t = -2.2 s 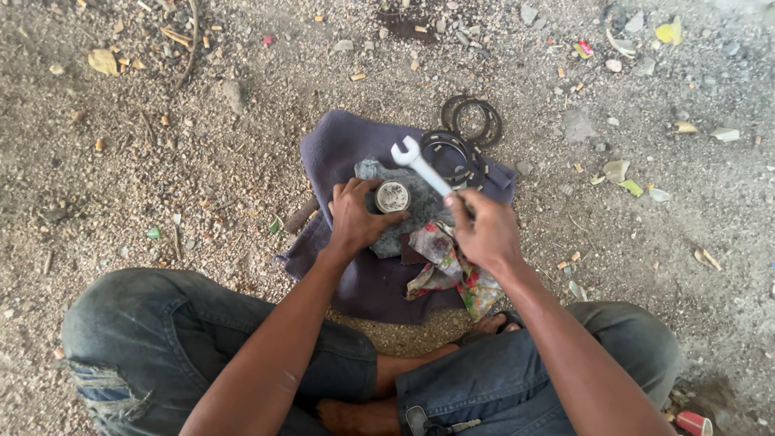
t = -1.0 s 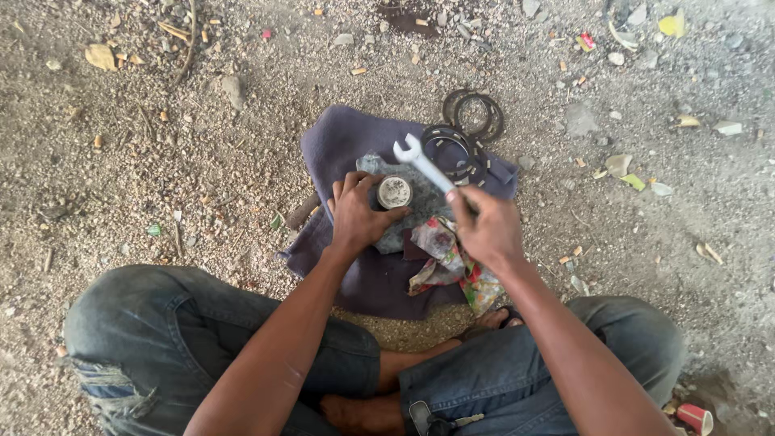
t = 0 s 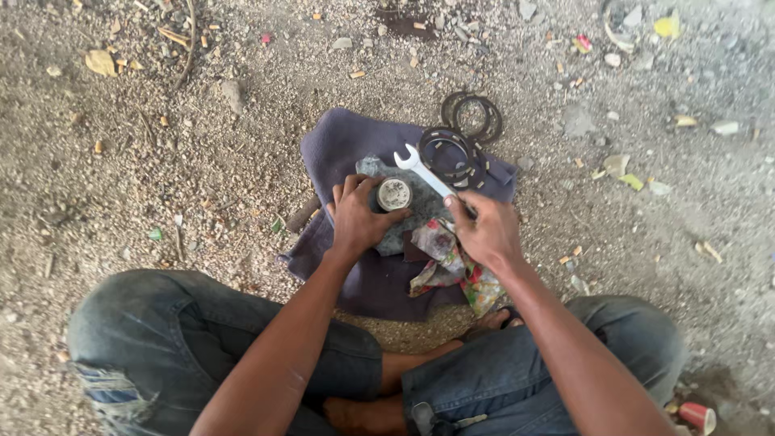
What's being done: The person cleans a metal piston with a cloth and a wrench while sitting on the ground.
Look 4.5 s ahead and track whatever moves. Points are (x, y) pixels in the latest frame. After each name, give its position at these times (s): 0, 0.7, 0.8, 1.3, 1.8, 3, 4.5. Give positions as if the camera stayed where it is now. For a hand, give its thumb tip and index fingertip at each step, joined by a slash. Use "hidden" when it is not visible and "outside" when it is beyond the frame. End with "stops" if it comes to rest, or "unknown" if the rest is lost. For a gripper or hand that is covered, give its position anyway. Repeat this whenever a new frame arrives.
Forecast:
right hand: (448, 207)/(447, 205) (451, 208)/(451, 208) (452, 203)/(451, 203) (450, 201)/(452, 201) (448, 205)/(449, 208) (450, 205)/(450, 207) (444, 215)/(447, 222)

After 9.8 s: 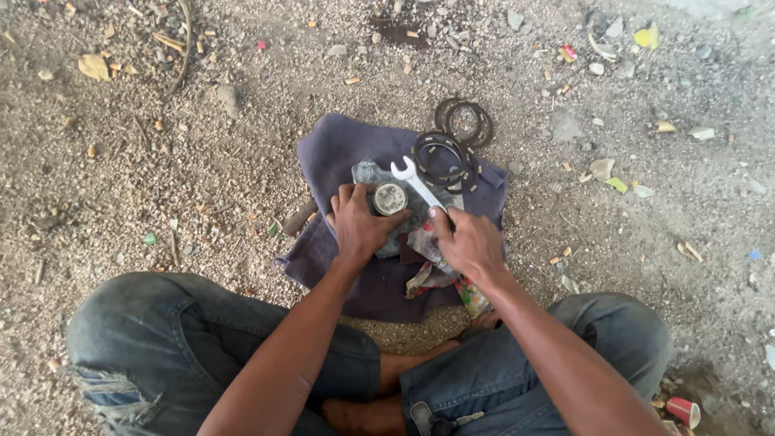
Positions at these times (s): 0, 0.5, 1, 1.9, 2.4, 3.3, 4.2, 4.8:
silver open-ended wrench: (436, 205) (438, 202) (434, 213) (444, 194) (439, 200) (473, 210) stops
floral rag: (444, 268) (444, 268) (444, 268) (444, 268) (444, 268) (437, 268) (453, 251) (461, 238)
small blue and brown sandpaper piece: (408, 251) (408, 251) (408, 251) (408, 251) (408, 251) (408, 251) (435, 192) (393, 201)
left hand: (407, 216)/(374, 190) (407, 215)/(373, 189) (406, 216)/(373, 189) (408, 216)/(374, 188) (405, 217)/(373, 190) (393, 233)/(372, 182) (389, 237)/(387, 190) (397, 234)/(382, 188)
right hand: (431, 217)/(440, 230) (436, 221)/(438, 226) (434, 219)/(439, 232) (438, 213)/(444, 223) (433, 219)/(439, 223) (425, 258)/(436, 226) (448, 196)/(448, 184) (397, 228)/(392, 202)

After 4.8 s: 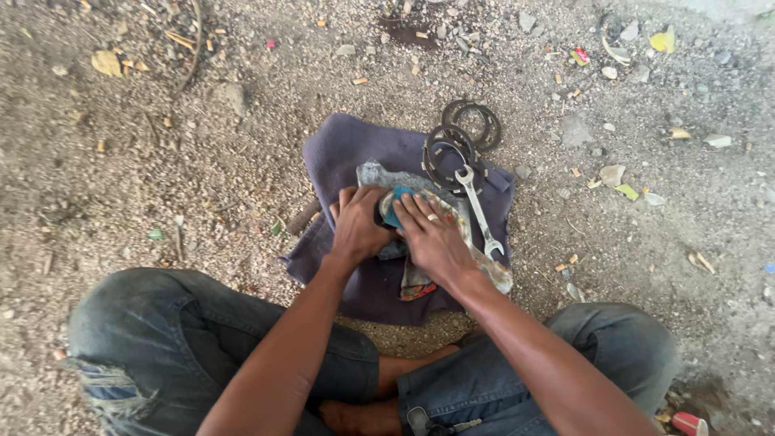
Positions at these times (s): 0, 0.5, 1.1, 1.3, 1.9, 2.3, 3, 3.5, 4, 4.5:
floral rag: (466, 242) (466, 244) (470, 246) (470, 250) (472, 254) (474, 256) (473, 259) (475, 259) (474, 258) (469, 249)
small blue and brown sandpaper piece: (398, 203) (398, 208) (395, 208) (397, 220) (406, 206) (415, 210) (415, 208) (418, 213) (416, 200) (400, 220)
right hand: (402, 230)/(398, 204) (403, 227)/(397, 202) (401, 229)/(397, 200) (407, 238)/(398, 208) (405, 234)/(405, 204) (417, 233)/(411, 202) (418, 230)/(407, 198) (422, 238)/(412, 206) (418, 227)/(406, 197) (409, 241)/(399, 209)

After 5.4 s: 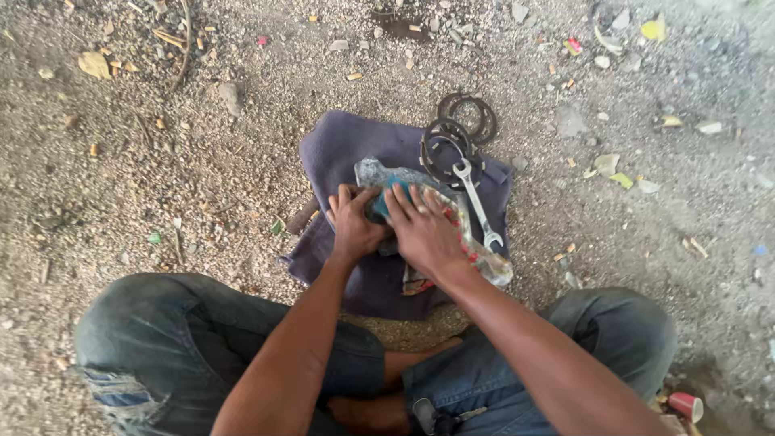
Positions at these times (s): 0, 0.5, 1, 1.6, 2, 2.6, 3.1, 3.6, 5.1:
small blue and brown sandpaper piece: (391, 195) (394, 214) (384, 202) (388, 196) (382, 214) (384, 200) (380, 200) (384, 208) (381, 198)

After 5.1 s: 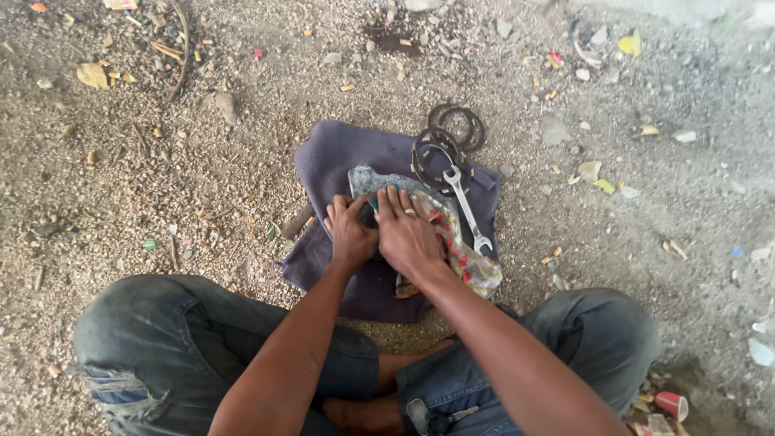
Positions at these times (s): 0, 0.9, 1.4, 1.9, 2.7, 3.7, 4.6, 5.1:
round metal piston: hidden (388, 205) (371, 214) (389, 206) (373, 213) (384, 201) stops
floral rag: (453, 245) (450, 245) (457, 241) (440, 247) (457, 235) (446, 225) stops
small blue and brown sandpaper piece: (374, 202) (375, 224) hidden hidden (381, 205) (391, 208) (384, 201) (388, 208)
left hand: (382, 217)/(371, 195) (381, 222)/(374, 194) (381, 222)/(372, 196) (407, 233)/(368, 179) (386, 238)/(367, 187) (384, 218)/(369, 193) (378, 215)/(366, 191) (382, 222)/(368, 195)
right hand: (381, 219)/(387, 192) (386, 238)/(384, 210) (385, 218)/(383, 195) (431, 188)/(431, 177) (390, 224)/(384, 199) (392, 230)/(381, 207) (396, 228)/(375, 203) (389, 230)/(380, 207)

